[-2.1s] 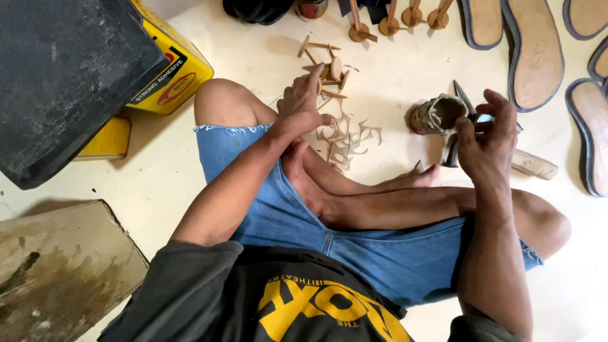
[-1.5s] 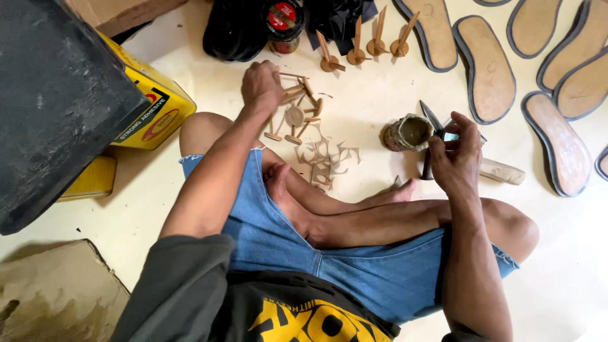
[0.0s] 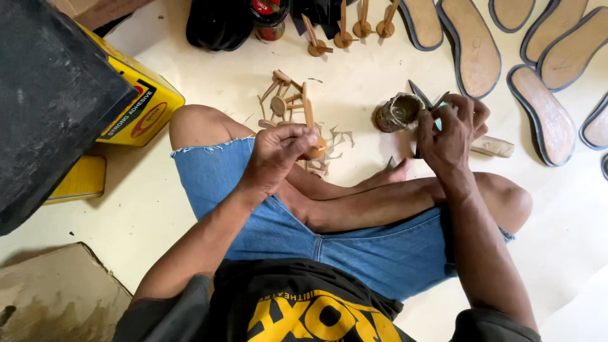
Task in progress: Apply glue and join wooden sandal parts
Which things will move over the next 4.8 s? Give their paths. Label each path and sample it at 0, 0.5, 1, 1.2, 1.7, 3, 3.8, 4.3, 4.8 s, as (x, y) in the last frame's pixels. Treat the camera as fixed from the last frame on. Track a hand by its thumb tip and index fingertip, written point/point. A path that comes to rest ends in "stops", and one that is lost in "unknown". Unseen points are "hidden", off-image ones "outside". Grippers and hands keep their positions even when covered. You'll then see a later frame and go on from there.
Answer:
tan toe post with disc and straps: (313, 143) (324, 177) (318, 170) (321, 173) (323, 175) (327, 170) (320, 162) stops
left hand: (312, 132)/(315, 129) (332, 181)/(334, 149) (327, 176)/(320, 121) (330, 182)/(324, 125) (332, 201)/(326, 123) (330, 203)/(328, 118) (317, 197)/(311, 111) (312, 195)/(307, 107) (317, 198)/(309, 112)
right hand: (421, 116)/(427, 119) (352, 131)/(380, 83) (341, 167)/(328, 141) (342, 164)/(323, 145) (347, 161)/(323, 159) (347, 166)/(323, 170) (339, 178)/(323, 181) (339, 178)/(319, 182) (332, 174)/(312, 168)

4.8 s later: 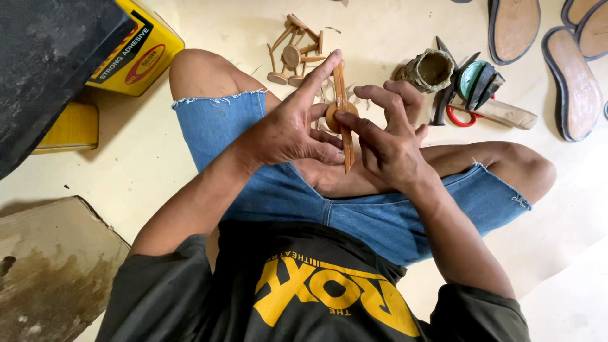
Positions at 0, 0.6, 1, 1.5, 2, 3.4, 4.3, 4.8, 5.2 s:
tan toe post with disc and straps: (341, 116) (337, 118) (341, 127) (337, 123) (342, 129) (317, 62) stops
tan toe post with disc and straps: hidden hidden hidden hidden hidden (321, 44) (282, 57) (346, 100) (350, 110)
left hand: (344, 154)/(339, 55) (328, 126)/(337, 54) (333, 136)/(350, 68) (333, 133)/(347, 63) (328, 140)/(351, 64) (327, 55)/(314, 34) (278, 57)/(273, 54) (333, 128)/(332, 107) (345, 106)/(344, 77)
right hand: (359, 130)/(337, 121) (365, 122)/(340, 122) (372, 121)/(341, 120) (379, 135)/(340, 132) (375, 116)/(346, 107) (470, 92)/(486, 60) (421, 90)/(435, 63) (359, 105)/(396, 53) (357, 116)/(406, 51)

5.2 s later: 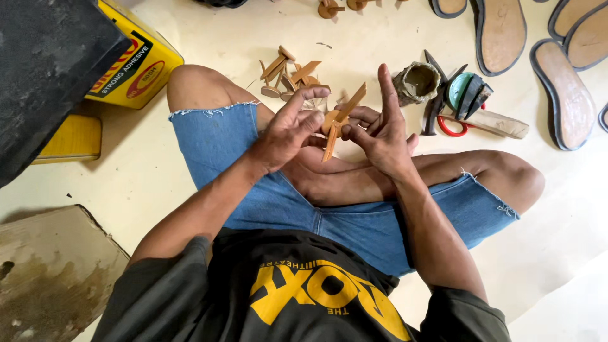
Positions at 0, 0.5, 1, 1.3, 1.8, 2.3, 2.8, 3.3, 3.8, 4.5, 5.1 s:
tan toe post with disc and straps: (335, 123) (317, 110) (300, 101) (303, 100) (324, 110) (325, 114) (322, 107) (341, 49) (424, 22) (415, 21) (415, 21)
left hand: (328, 119)/(328, 92) (307, 109)/(303, 83) (292, 99)/(287, 79) (293, 97)/(284, 74) (310, 109)/(304, 85) (314, 114)/(303, 90) (314, 104)/(299, 82) (332, 47)/(317, 40) (416, 16)/(404, 13) (370, 21)/(365, 29) (304, 88)/(290, 65)
right hand: (343, 128)/(387, 67) (384, 103)/(417, 57) (419, 73)/(433, 66) (420, 99)/(430, 96) (353, 115)/(333, 90) (359, 121)/(325, 114) (348, 133)/(322, 131) (478, 82)/(496, 57) (474, 84)/(503, 56) (462, 86)/(487, 61) (437, 95)/(467, 67)

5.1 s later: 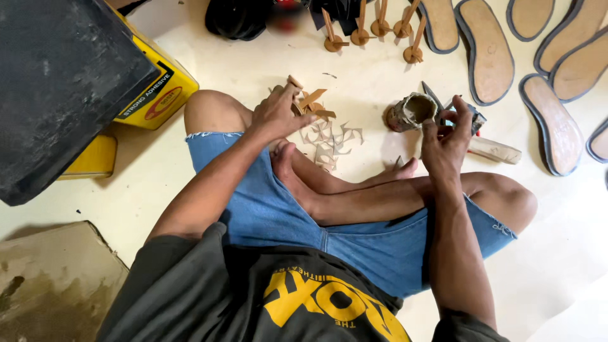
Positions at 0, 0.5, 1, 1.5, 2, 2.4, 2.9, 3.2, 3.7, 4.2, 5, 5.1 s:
tan toe post with disc and straps: (295, 108) (249, 118) (278, 129) (315, 155) (333, 178) (320, 171) (325, 174) (325, 174) (321, 171) (324, 175) (324, 169) (326, 169)
left hand: (309, 113)/(295, 92) (260, 127)/(246, 110) (271, 124)/(271, 123) (314, 149)/(306, 136) (336, 180)/(335, 152) (321, 174)/(322, 130) (330, 183)/(329, 127) (330, 192)/(329, 126) (326, 195)/(327, 121) (324, 197)/(332, 124) (323, 189)/(329, 120) (325, 189)/(331, 121)
right hand: (432, 122)/(458, 97) (391, 127)/(416, 123) (419, 125)/(433, 108) (415, 124)/(420, 127) (346, 138)/(397, 94) (342, 169)/(345, 142) (349, 172)/(323, 149) (349, 164)/(324, 155) (346, 167)/(321, 172) (348, 155)/(325, 154) (354, 163)/(327, 158) (352, 160)/(325, 151)

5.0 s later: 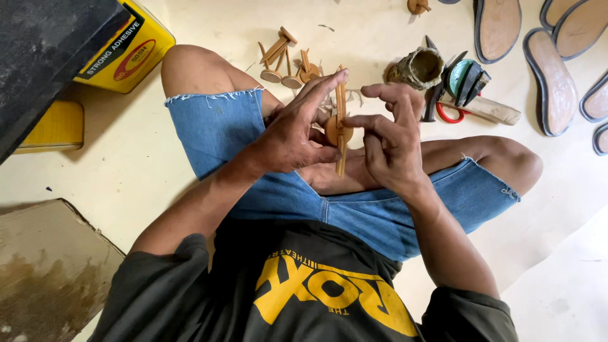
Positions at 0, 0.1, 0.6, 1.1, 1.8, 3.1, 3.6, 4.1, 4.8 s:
tan toe post with disc and straps: (339, 129) (341, 129) (337, 118) (334, 110) (328, 92) (341, 98) (336, 88) (335, 84) (341, 104)
left hand: (339, 151)/(346, 71) (340, 151)/(348, 72) (342, 136)/(339, 63) (322, 118)/(336, 58) (324, 98)/(323, 74) (331, 102)/(341, 81) (327, 90)/(335, 67) (326, 86)/(332, 64) (338, 109)/(342, 81)
right hand: (372, 121)/(343, 117) (370, 118)/(342, 108) (371, 133)/(340, 119) (373, 136)/(339, 117) (380, 139)/(345, 114) (372, 117)/(342, 109) (368, 134)/(338, 112) (372, 121)/(350, 112) (369, 119)/(344, 109)

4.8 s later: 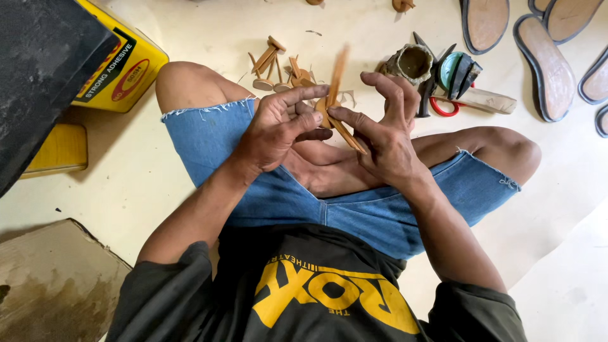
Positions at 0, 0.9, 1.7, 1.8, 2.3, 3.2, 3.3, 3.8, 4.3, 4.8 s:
tan toe post with disc and straps: (328, 111) (336, 132) (332, 114) (329, 105) (294, 10) stops
tan toe post with disc and straps: (271, 51) (271, 51) (271, 51) (271, 51) (271, 51) (269, 46) (273, 46) (244, 45) (282, 72) (329, 94)
left hand: (325, 116)/(328, 89) (324, 136)/(336, 106) (323, 121)/(332, 92) (322, 109)/(325, 82) (287, 19)/(285, 6) (279, 31)/(268, 25) (273, 41)/(268, 34) (223, 47)/(235, 37) (261, 67)/(265, 76) (313, 89)/(312, 93)
right hand: (356, 124)/(331, 116) (370, 111)/(339, 99) (368, 123)/(334, 120) (378, 119)/(350, 111) (439, 70)/(447, 44) (439, 55)/(457, 26) (438, 57)/(460, 24) (392, 87)/(407, 71) (425, 72)/(435, 53) (431, 71)/(432, 74)

